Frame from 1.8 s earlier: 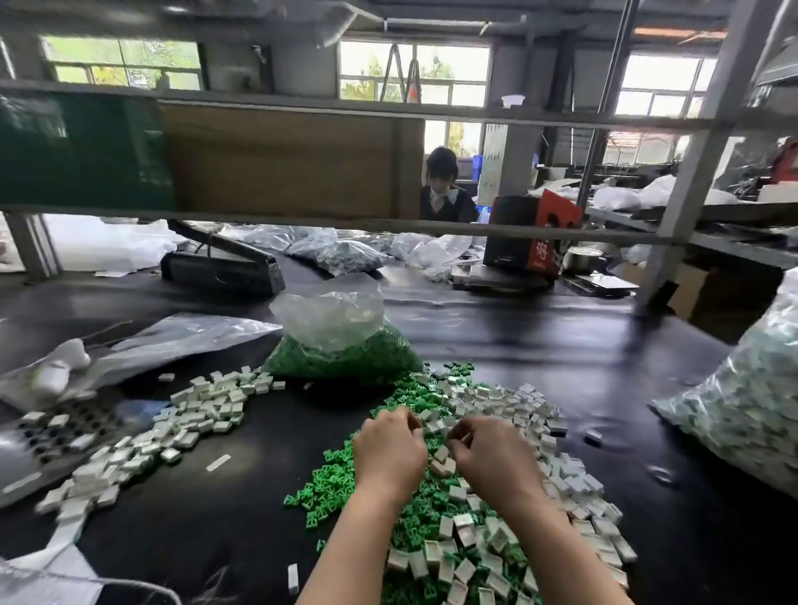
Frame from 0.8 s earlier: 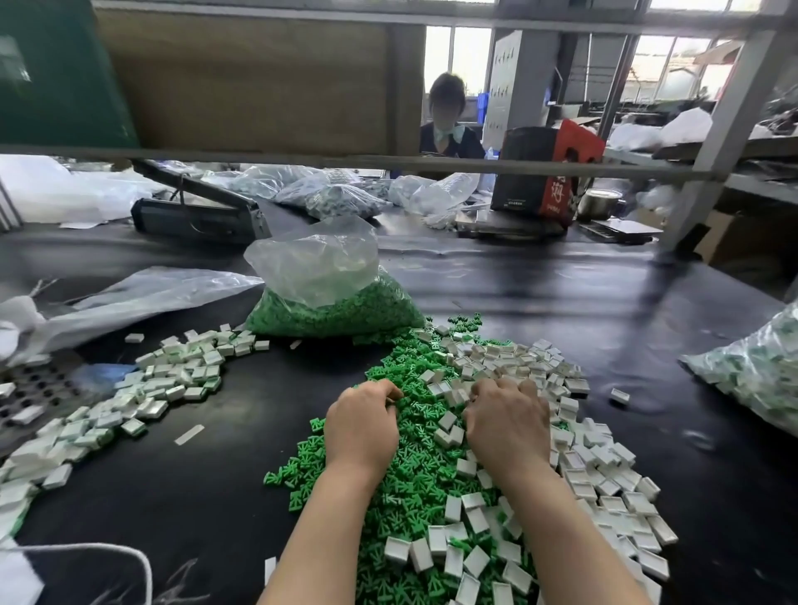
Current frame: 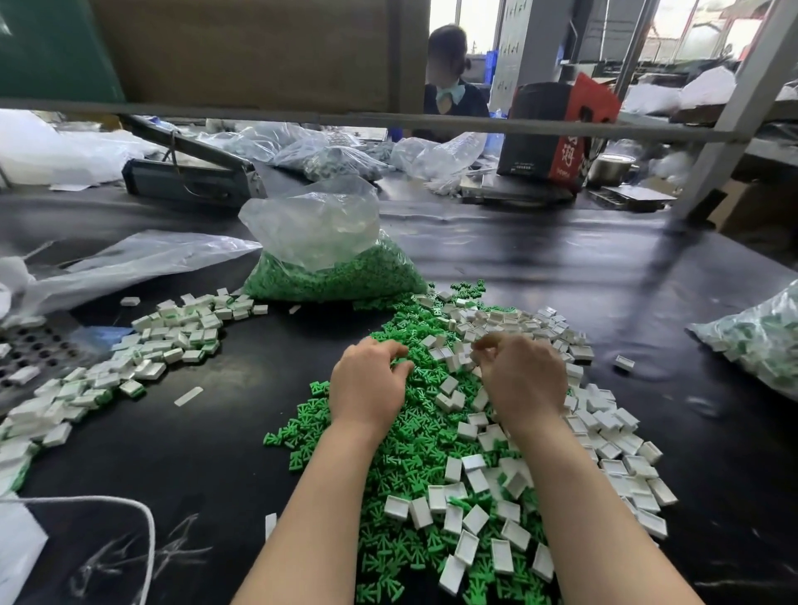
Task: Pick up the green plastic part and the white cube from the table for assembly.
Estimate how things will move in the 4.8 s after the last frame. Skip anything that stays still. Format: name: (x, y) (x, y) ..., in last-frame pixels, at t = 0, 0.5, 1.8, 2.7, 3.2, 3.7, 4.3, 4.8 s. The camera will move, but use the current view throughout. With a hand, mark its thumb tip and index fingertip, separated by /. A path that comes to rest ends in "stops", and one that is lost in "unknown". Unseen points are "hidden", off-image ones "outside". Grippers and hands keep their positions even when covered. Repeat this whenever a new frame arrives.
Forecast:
white plastic cube shell: hidden (404, 339) (399, 320) (400, 320) (404, 320) (406, 323) (407, 324) (411, 331)
small green plastic part: hidden hidden (423, 314) (424, 317) (423, 317) (420, 321) (418, 326) (420, 336)
left hand: (409, 353)/(407, 345) (409, 338)/(399, 338) (404, 323)/(401, 319) (404, 323)/(395, 315) (407, 324)/(403, 318) (406, 324)/(401, 317) (408, 326)/(404, 319) (416, 330)/(412, 326)
right hand: (477, 342)/(475, 337) (411, 352)/(412, 316) (427, 324)/(424, 314) (424, 321)/(428, 316) (424, 319)/(428, 314) (421, 321)/(426, 317) (421, 329)/(423, 324) (424, 335)/(421, 343)

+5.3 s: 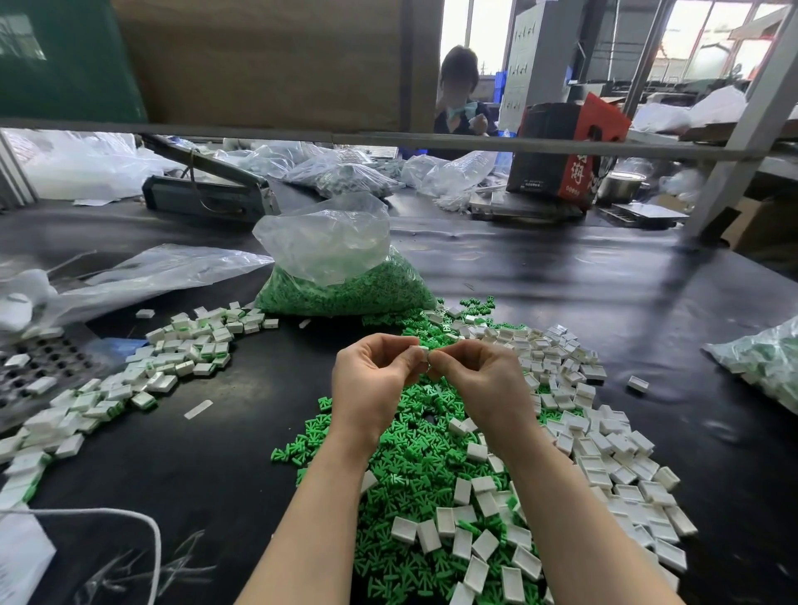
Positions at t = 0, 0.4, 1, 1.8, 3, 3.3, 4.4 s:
white plastic cube shell: (421, 353) (422, 352) (438, 358) (443, 354) hidden hidden hidden
left hand: (422, 350)/(420, 345) (424, 352)/(424, 345) (438, 351)/(440, 350) (438, 348)/(444, 346) (430, 358)/(432, 365) (433, 355)/(427, 366) (440, 361)/(436, 366)
right hand: (428, 355)/(428, 361) (429, 353)/(426, 356) (448, 327)/(414, 377) (447, 329)/(412, 364) (424, 347)/(398, 368) (425, 349)/(405, 364) (419, 351)/(399, 369)

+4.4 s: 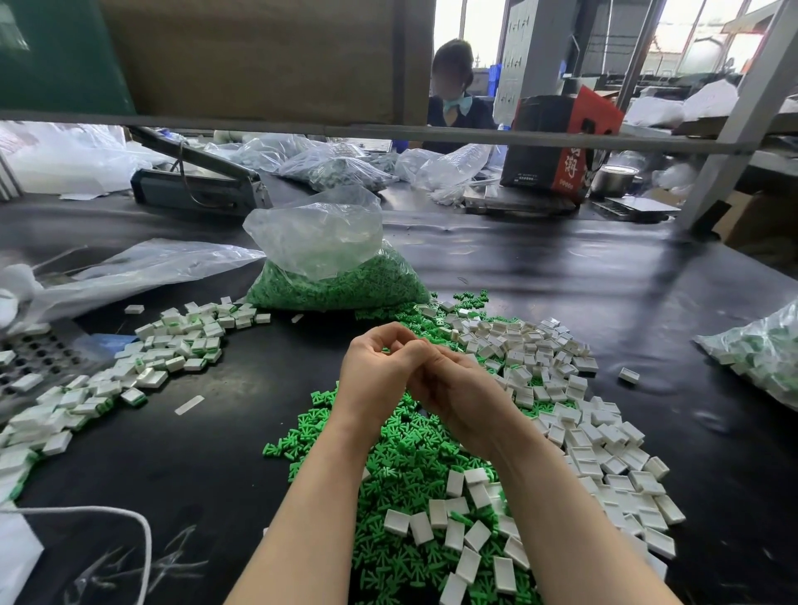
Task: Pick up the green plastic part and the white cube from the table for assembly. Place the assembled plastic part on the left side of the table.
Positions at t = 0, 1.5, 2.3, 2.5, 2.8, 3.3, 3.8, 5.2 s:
white plastic cube shell: hidden hidden (397, 355) (389, 349) (395, 345) (386, 337) (407, 331) (413, 352)
small green plastic part: hidden hidden hidden hidden (414, 399) (417, 356) (424, 328) (419, 355)
left hand: (433, 354)/(429, 359) (394, 368)/(397, 364) (399, 358)/(396, 346) (398, 356)/(386, 339) (404, 353)/(398, 340) (394, 341)/(382, 332) (410, 339)/(408, 332) (415, 356)/(411, 354)
right hand: (412, 344)/(392, 363) (455, 397)/(457, 393) (408, 392)/(402, 368) (409, 401)/(402, 384) (411, 398)/(409, 383) (421, 362)/(418, 349) (426, 331)/(428, 326) (421, 357)/(422, 361)

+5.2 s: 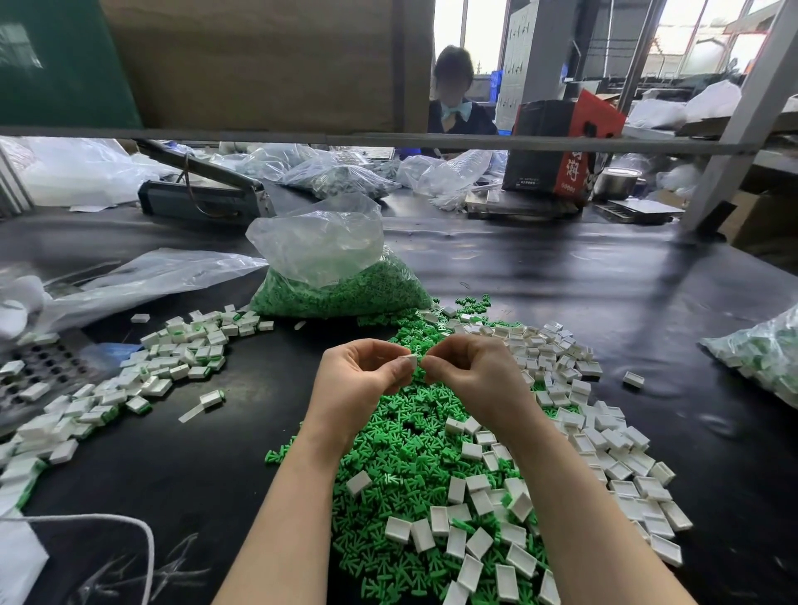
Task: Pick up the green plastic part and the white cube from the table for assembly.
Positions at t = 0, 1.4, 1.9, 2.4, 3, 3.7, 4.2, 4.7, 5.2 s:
left hand: (415, 362)/(411, 360) (412, 373)/(417, 361) (409, 368)/(412, 361) (413, 362)/(414, 388) (417, 366)/(412, 387) (406, 348)/(404, 376) (410, 354)/(405, 382) (411, 358)/(407, 383) (415, 364)/(408, 386)
right hand: (421, 363)/(422, 367) (418, 370)/(416, 372) (420, 364)/(419, 379) (423, 355)/(430, 390) (421, 365)/(431, 393) (434, 353)/(442, 375) (423, 356)/(420, 375) (419, 361)/(420, 379) (420, 366)/(424, 393)

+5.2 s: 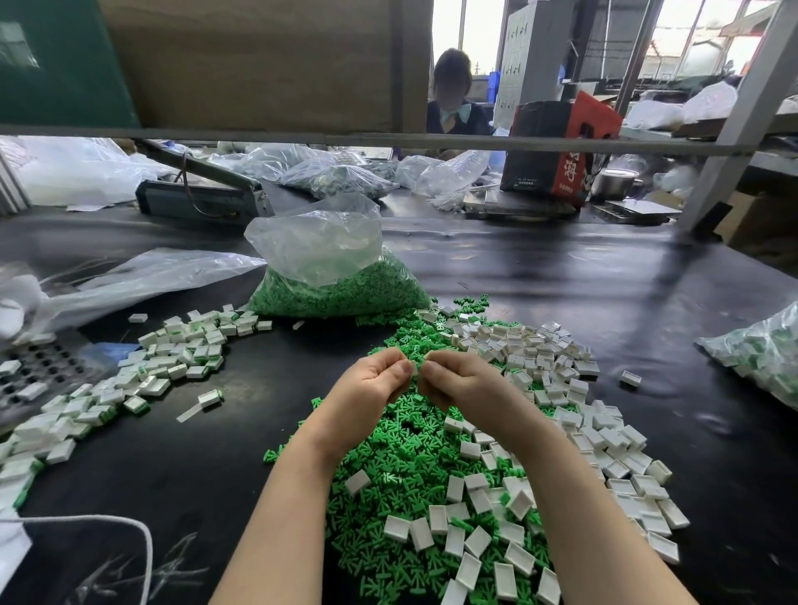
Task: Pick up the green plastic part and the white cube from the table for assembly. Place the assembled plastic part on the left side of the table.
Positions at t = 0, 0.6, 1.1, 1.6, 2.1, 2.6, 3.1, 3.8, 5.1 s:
white plastic cube shell: (415, 365) (421, 363) hidden hidden hidden hidden hidden (417, 457) hidden
left hand: (414, 363)/(407, 385) (417, 372)/(414, 390) (423, 378)/(413, 395) (417, 380)/(403, 400) (416, 379)/(408, 398) (408, 372)/(406, 389) (415, 382)/(410, 400) (390, 352)/(379, 394) (407, 402)/(404, 401)
right hand: (419, 365)/(423, 392) (417, 378)/(428, 400) (418, 386)/(434, 408) (415, 389)/(426, 409) (415, 389)/(427, 410) (415, 377)/(418, 402) (415, 381)/(420, 412) (413, 456)/(417, 462) (506, 381)/(499, 366)

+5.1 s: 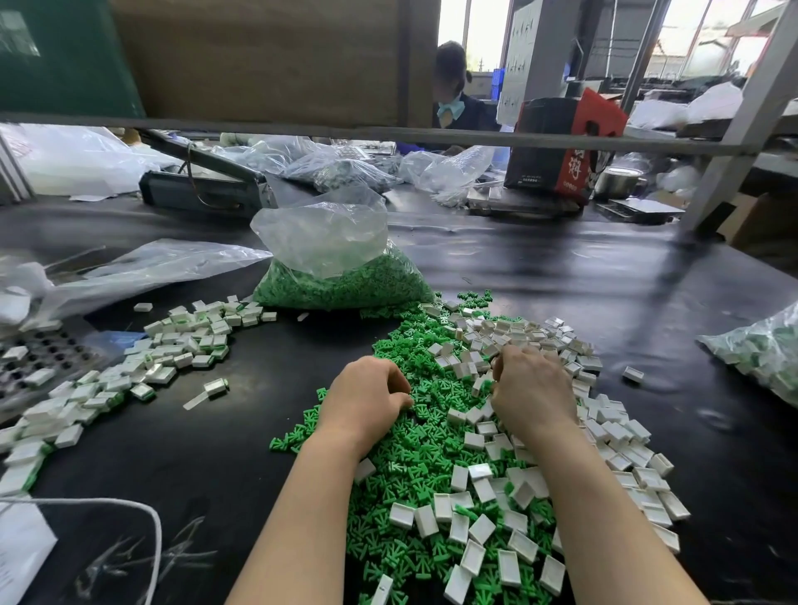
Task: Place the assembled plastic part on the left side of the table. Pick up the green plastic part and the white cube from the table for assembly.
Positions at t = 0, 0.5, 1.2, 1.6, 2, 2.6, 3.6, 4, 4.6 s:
white plastic cube shell: hidden hidden hidden (452, 382) (442, 391) (427, 363) (416, 329) (423, 331) (422, 333)
left hand: (412, 393)/(409, 392) (413, 369)/(417, 361) (418, 369)/(428, 364) (427, 376)/(433, 364) (446, 387)/(443, 367) (430, 365)/(430, 352) (422, 335)/(418, 324) (428, 337)/(428, 325) (418, 329)/(429, 338)
right hand: (510, 374)/(503, 359) (455, 348)/(454, 336) (481, 367)/(455, 339) (453, 368)/(446, 364) (451, 377)/(439, 375) (439, 360)/(420, 355) (439, 330)/(440, 319) (442, 330)/(442, 321) (436, 332)/(438, 325)

